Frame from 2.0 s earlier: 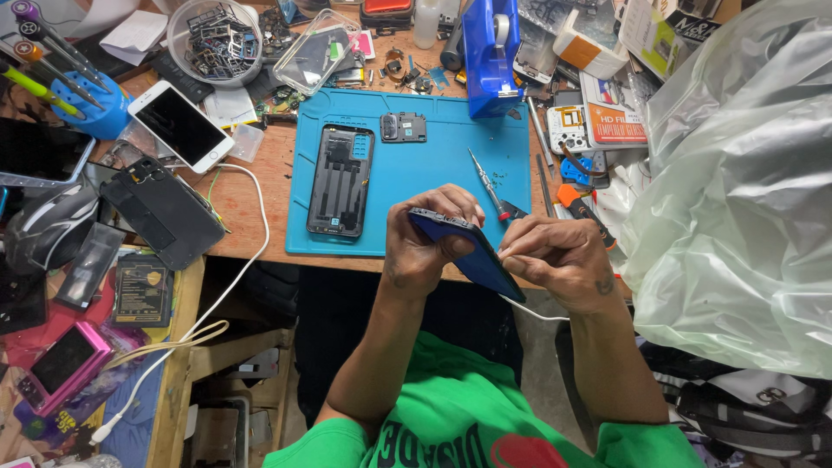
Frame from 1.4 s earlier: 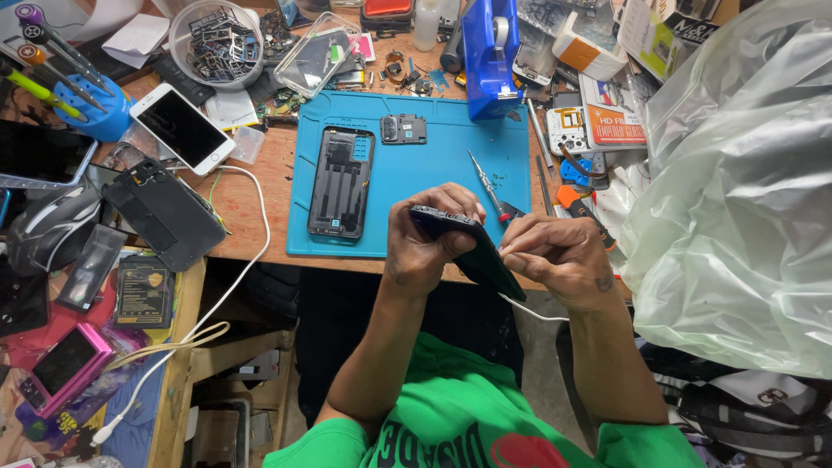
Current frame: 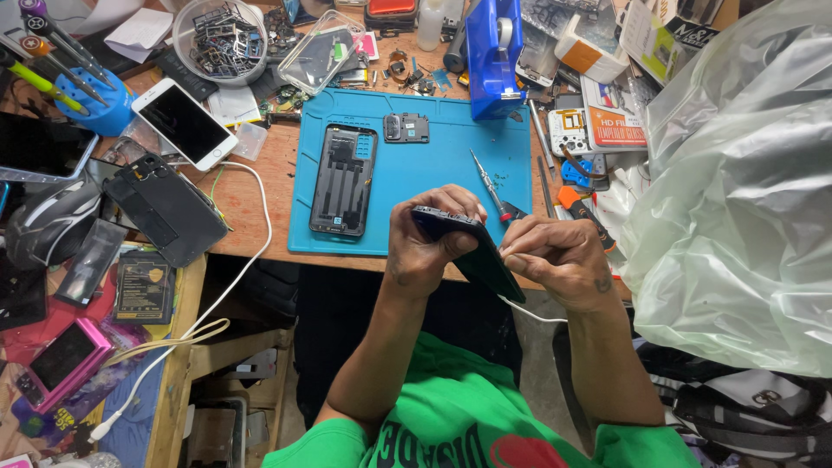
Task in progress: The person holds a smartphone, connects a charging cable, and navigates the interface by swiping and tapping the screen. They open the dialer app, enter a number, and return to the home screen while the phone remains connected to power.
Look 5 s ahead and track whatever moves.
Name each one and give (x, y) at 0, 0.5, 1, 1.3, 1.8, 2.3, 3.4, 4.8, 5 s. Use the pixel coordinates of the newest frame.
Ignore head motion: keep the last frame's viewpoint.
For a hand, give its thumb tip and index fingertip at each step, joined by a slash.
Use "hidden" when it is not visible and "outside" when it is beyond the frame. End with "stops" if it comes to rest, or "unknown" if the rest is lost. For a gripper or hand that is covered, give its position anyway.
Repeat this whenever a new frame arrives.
black Redmi smartphone: (471, 252) (471, 251) (475, 246) (471, 228) (490, 221) (580, 181) (569, 180) (560, 180) (561, 180)
left hand: (470, 247)/(466, 226) (472, 246)/(468, 226) (473, 218)/(470, 209) (460, 184)/(457, 190) (472, 179)/(454, 164) (462, 211)/(458, 199) (457, 226)/(455, 214) stops
right hand: (513, 262)/(509, 255) (513, 261)/(509, 253) (519, 250)/(511, 243) (513, 236)/(501, 211) (513, 246)/(532, 191) (587, 206)/(619, 172) (579, 198)/(605, 167) (567, 200)/(610, 171) (567, 200)/(610, 173)

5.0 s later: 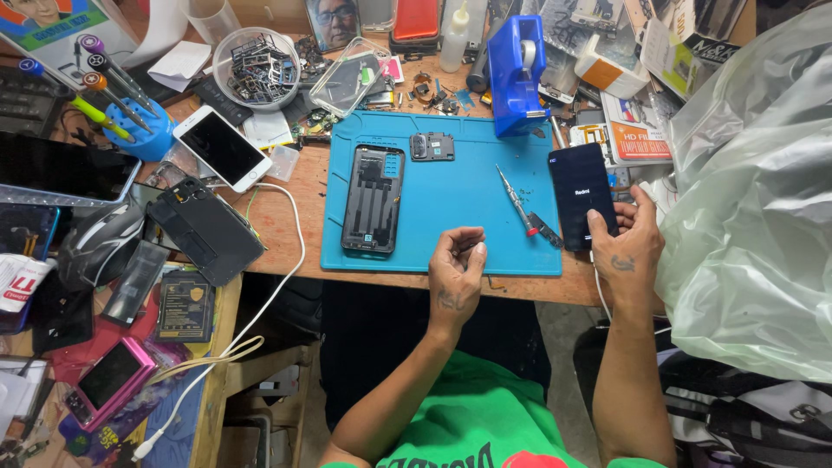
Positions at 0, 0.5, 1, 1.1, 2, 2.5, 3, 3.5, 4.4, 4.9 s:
left hand: (483, 245)/(480, 231) (481, 243)/(478, 230) (473, 239)/(470, 231) (469, 238)/(465, 229) (465, 240)/(464, 232) stops
right hand: (592, 215)/(634, 187) (591, 226)/(639, 194) (495, 258)/(507, 238) (477, 242)/(481, 225) (469, 238)/(467, 227) (467, 241)/(466, 230) (467, 242)/(466, 230) (465, 241)/(464, 229) stops

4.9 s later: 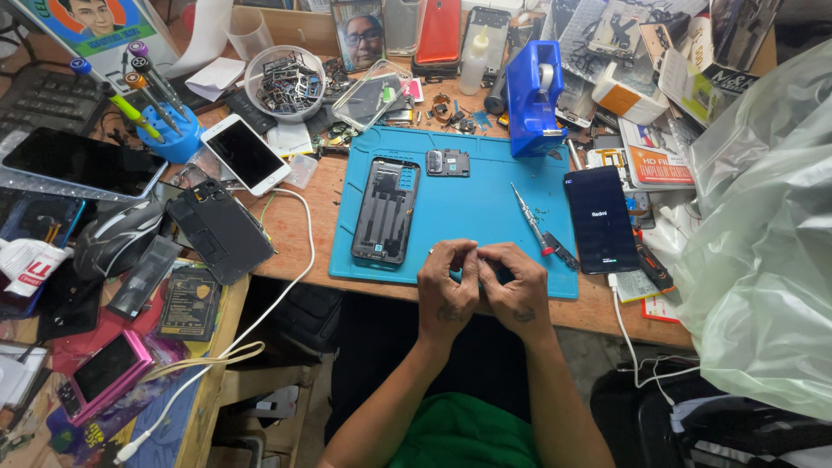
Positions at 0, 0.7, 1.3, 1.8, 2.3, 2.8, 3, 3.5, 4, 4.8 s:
left hand: (476, 250)/(476, 242) (476, 251)/(476, 244) (476, 252)/(476, 244) (476, 253)/(475, 246) (474, 254)/(473, 247) (474, 252)/(473, 247) (479, 257)/(478, 250) (474, 260)/(473, 259) (479, 260)/(478, 253) (477, 257)/(478, 253)

